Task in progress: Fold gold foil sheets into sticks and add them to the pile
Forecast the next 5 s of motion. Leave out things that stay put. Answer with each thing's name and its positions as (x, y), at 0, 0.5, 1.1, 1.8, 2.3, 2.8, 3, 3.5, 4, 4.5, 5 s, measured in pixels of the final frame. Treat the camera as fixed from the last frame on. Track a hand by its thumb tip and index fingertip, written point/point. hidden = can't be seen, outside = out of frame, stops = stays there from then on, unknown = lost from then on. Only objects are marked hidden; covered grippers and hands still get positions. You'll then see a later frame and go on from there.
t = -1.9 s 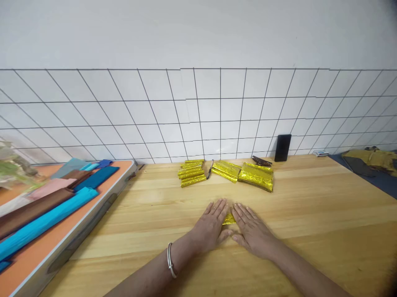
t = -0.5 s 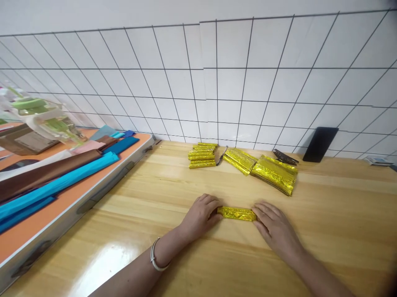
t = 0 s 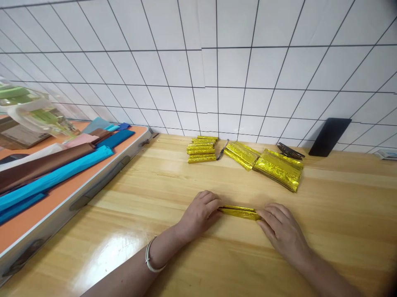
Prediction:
left hand: (221, 212)/(225, 207) (222, 213)/(230, 209) (222, 218)/(224, 218) (220, 216)/(226, 214) (222, 215)/(228, 213) (222, 215)/(225, 217) (224, 215)/(226, 217) (223, 215)/(224, 217) (222, 212)/(224, 215) stops
right hand: (262, 222)/(258, 213) (266, 225)/(255, 218) (265, 231)/(253, 227) (262, 228)/(256, 226) (263, 225)/(258, 225) (263, 227)/(257, 224) (263, 226)/(256, 223) (263, 221)/(258, 220) stops

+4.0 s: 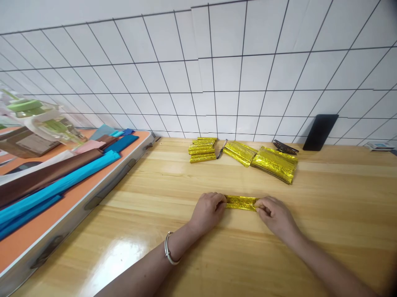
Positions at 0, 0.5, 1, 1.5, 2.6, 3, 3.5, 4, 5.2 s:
left hand: (224, 204)/(225, 206) (224, 204)/(225, 206) (223, 205)/(224, 205) (222, 205)/(226, 207) (238, 225)/(238, 223) (241, 226)/(239, 221) (229, 230)/(236, 213) stops
right hand: (260, 209)/(258, 210) (260, 207)/(256, 210) (260, 207)/(257, 211) (260, 207)/(257, 207) (262, 216)/(254, 210) (257, 220)/(245, 207) (271, 222)/(256, 210) (269, 221)/(255, 210) (272, 219)/(256, 210)

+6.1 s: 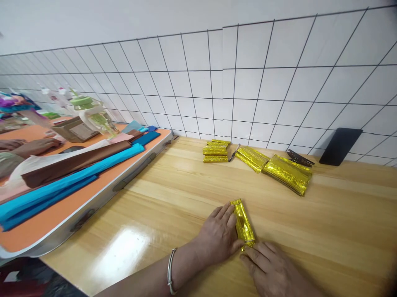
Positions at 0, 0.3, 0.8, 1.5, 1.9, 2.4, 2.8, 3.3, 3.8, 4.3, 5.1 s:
folded gold foil strip: (244, 224) (243, 222) (240, 214) (244, 210) (243, 212) (245, 213) (243, 212) stops
left hand: (245, 244)/(240, 218) (243, 244)/(241, 208) (232, 221)/(249, 198) (232, 207)/(234, 210) (226, 226)/(238, 215) (230, 223)/(237, 216) (227, 217)/(231, 211) (226, 217)/(228, 220) (228, 216)/(230, 218) (227, 217)/(230, 217) (228, 211)/(228, 211)
right hand: (254, 268)/(240, 259) (254, 265)/(239, 260) (269, 216)/(258, 202) (262, 213)/(253, 207) (263, 217)/(251, 209) (262, 219)/(253, 209) (263, 219)/(257, 216) (263, 216)/(259, 217) (263, 217)/(259, 217) (264, 216)/(260, 217) (263, 213)/(262, 217)

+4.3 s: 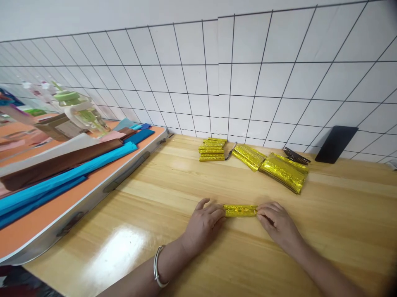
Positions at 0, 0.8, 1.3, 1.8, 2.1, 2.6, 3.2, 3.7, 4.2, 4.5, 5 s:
left hand: (223, 217)/(227, 217) (224, 211)/(225, 211) (225, 215)/(226, 214) (223, 211)/(222, 216) (223, 212)/(222, 215) (223, 210)/(222, 212) (223, 210)/(224, 209) (226, 211)/(233, 207) (226, 211)/(231, 207) (225, 216)/(231, 209) (227, 208)/(231, 203)
right hand: (261, 215)/(257, 217) (260, 213)/(259, 217) (259, 214)/(258, 217) (259, 213)/(259, 217) (259, 212)/(260, 217) (259, 212)/(262, 217) (259, 211)/(263, 215) (260, 211)/(259, 205) (259, 212)/(254, 208) stops

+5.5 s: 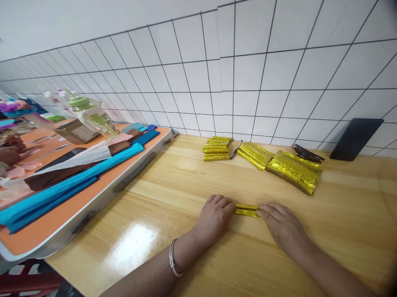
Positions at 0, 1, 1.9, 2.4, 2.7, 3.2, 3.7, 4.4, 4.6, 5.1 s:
folded gold foil strip: (246, 210) (247, 211) (248, 211) (242, 210) (237, 210) (230, 208) (238, 210) (250, 212) stops
left hand: (233, 211)/(238, 207) (236, 213)/(237, 211) (234, 211)/(238, 209) (234, 210)/(237, 206) (234, 209)/(237, 208) (221, 218)/(228, 197) (248, 254)/(245, 206) (250, 261)/(250, 213) (259, 260)/(258, 212) (239, 255)/(245, 212)
right hand: (269, 219)/(256, 213) (269, 218)/(255, 210) (268, 217)/(257, 211) (260, 219)/(251, 207) (251, 218)/(241, 204) (239, 227)/(237, 204) (241, 227)/(237, 205) (259, 234)/(256, 210) stops

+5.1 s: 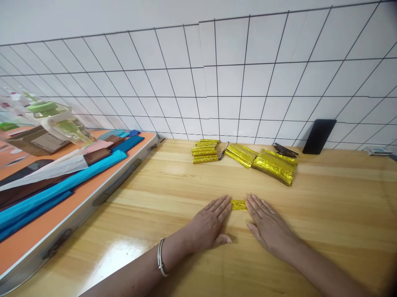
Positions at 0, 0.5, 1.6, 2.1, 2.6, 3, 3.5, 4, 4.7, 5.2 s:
folded gold foil strip: (239, 205) (238, 205) (244, 189) (238, 190) (246, 198) (249, 196) (241, 207) (240, 209) (244, 197) (243, 195)
left hand: (233, 245)/(235, 206) (232, 206)/(229, 204) (240, 193)/(237, 200) (241, 192)/(241, 199) (249, 203)/(250, 208) (254, 215)/(255, 213) (247, 203)/(253, 211) (246, 203)/(250, 213) (248, 205)/(251, 209) (247, 202)/(251, 207)
right hand: (250, 223)/(246, 202) (247, 222)/(245, 202) (259, 203)/(260, 189) (242, 184)/(232, 183) (251, 176)/(243, 178) (253, 175)/(246, 178) (243, 183)/(236, 186) (251, 177)/(237, 189) (251, 177)/(245, 176) (244, 183)/(239, 182)

